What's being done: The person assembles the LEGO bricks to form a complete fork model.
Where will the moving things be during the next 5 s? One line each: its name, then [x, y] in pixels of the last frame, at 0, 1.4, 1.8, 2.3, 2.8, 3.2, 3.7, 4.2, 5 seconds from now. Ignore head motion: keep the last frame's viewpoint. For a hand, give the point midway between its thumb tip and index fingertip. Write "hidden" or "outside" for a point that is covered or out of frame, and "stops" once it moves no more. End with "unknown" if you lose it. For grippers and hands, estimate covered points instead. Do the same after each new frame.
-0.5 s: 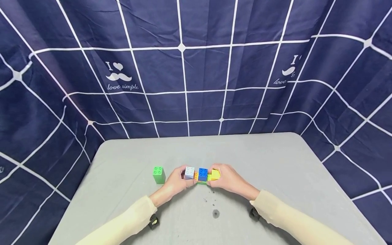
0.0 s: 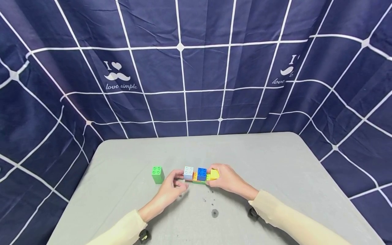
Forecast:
green LEGO brick column: [158, 175] [158, 175] [158, 175] [158, 175] [161, 175] [166, 179] [177, 188] [193, 196] [200, 198]
left hand: [191, 181] [157, 181] [162, 174] [163, 177] [165, 178] [170, 182] [183, 190] [198, 199] [206, 202]

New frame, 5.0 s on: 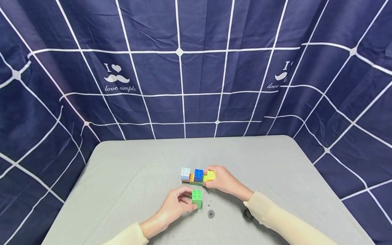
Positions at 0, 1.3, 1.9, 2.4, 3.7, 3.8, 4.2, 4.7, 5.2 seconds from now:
three-pronged LEGO fork head (white, blue, yellow): [198, 177] [198, 177] [196, 178] [195, 174] [197, 183] [198, 184] [197, 187] [197, 190] [198, 191]
left hand: [202, 202] [189, 180] [194, 183] [193, 180] [197, 190] [198, 191] [199, 196] [200, 199] [200, 201]
right hand: [210, 183] [210, 183] [208, 184] [207, 180] [208, 190] [209, 191] [208, 194] [208, 198] [209, 199]

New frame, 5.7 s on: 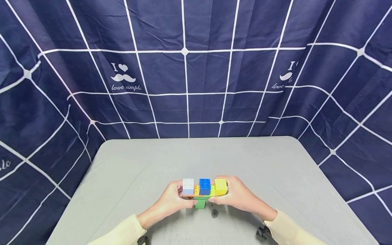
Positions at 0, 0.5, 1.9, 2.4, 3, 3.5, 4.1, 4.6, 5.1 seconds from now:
green LEGO brick column: [200, 205] [200, 205] [200, 205] [200, 205] [200, 205] [202, 208] [203, 210] stops
left hand: [203, 198] [204, 199] [202, 196] [189, 192] [188, 192] [189, 187] [192, 184] [194, 185] [194, 187]
right hand: [216, 197] [214, 198] [213, 195] [224, 190] [224, 192] [224, 188] [223, 184] [221, 185] [221, 186]

